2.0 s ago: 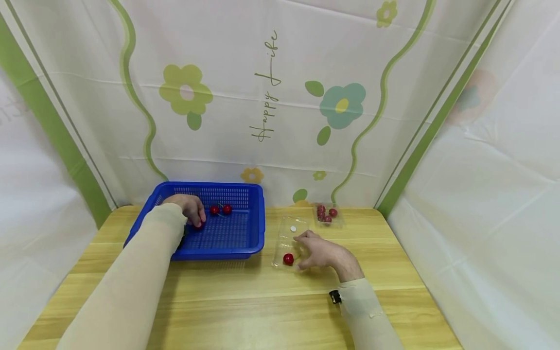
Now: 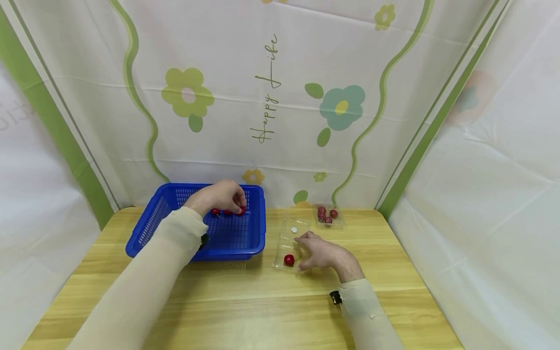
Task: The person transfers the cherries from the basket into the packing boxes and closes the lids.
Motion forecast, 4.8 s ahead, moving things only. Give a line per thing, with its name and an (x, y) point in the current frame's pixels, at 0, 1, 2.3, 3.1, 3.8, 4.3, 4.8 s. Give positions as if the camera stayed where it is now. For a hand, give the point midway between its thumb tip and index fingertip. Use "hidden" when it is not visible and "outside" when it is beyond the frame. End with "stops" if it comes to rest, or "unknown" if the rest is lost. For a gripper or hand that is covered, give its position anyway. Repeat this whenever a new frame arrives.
red cherry: (242, 210) (268, 222) (287, 249) (285, 257) stops
left hand: (240, 212) (268, 224) (289, 254) (290, 254) (278, 230) (263, 214) (252, 200)

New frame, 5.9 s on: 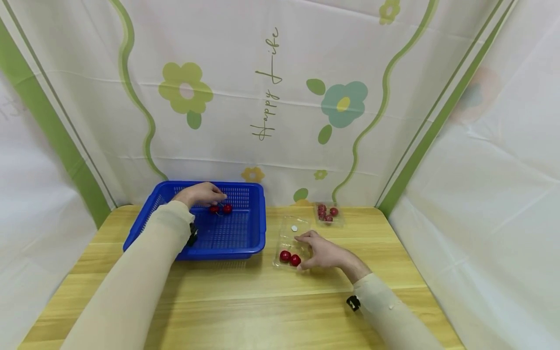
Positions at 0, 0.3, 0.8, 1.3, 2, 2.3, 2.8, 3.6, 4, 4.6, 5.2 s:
red cherry: (213, 209) (213, 209) (213, 209) (214, 214) (220, 211) (225, 207) (231, 203) (243, 200) (250, 204) (264, 218) (276, 229)
left hand: (221, 197) (219, 200) (218, 211) (215, 220) (219, 216) (224, 212) (231, 209) (244, 205) (251, 207) (267, 223) (280, 234)

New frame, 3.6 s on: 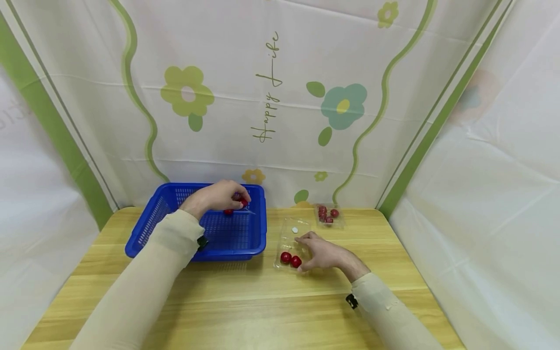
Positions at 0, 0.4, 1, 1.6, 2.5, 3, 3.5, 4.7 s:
red cherry: (243, 201) (251, 205) (264, 219) (277, 230) (287, 241) (285, 243) stops
left hand: (245, 206) (251, 208) (268, 224) (280, 235) (289, 246) (289, 246) (289, 236) (263, 209)

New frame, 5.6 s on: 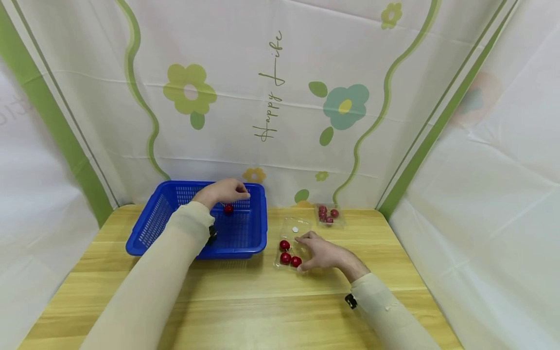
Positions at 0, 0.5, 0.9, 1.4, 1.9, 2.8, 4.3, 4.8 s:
red cherry: (228, 209) (228, 209) (228, 209) (228, 214) (229, 215) (239, 214) (258, 211) (269, 216)
left hand: (248, 197) (237, 201) (234, 208) (228, 218) (228, 223) (236, 223) (260, 214) (272, 222)

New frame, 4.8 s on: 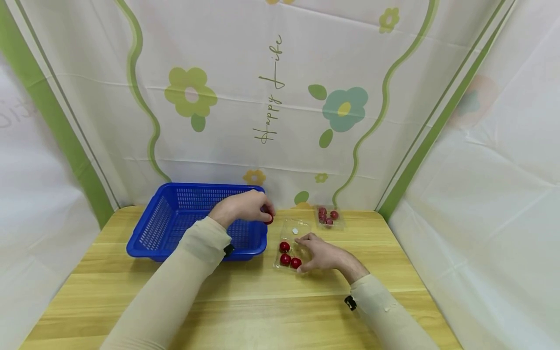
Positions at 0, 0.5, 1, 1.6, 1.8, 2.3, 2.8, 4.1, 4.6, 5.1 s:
red cherry: (270, 218) (281, 229) (289, 238) (293, 246) (301, 254) stops
left hand: (272, 223) (283, 233) (292, 241) (296, 248) (296, 247) (295, 271) (288, 280) stops
right hand: (296, 259) (296, 259) (296, 258) (296, 259) (296, 258) (297, 258) (297, 258) (293, 219) (295, 216) (300, 214)

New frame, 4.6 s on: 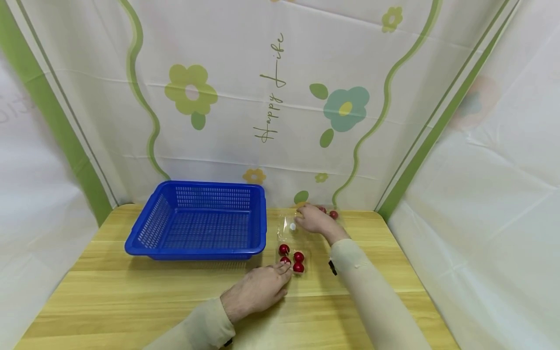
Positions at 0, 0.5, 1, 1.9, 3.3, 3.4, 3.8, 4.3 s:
left hand: (289, 283) (290, 281) (293, 281) (297, 275) (285, 263) (285, 258) stops
right hand: (295, 215) (300, 213) (301, 215) (295, 232) (297, 255) stops

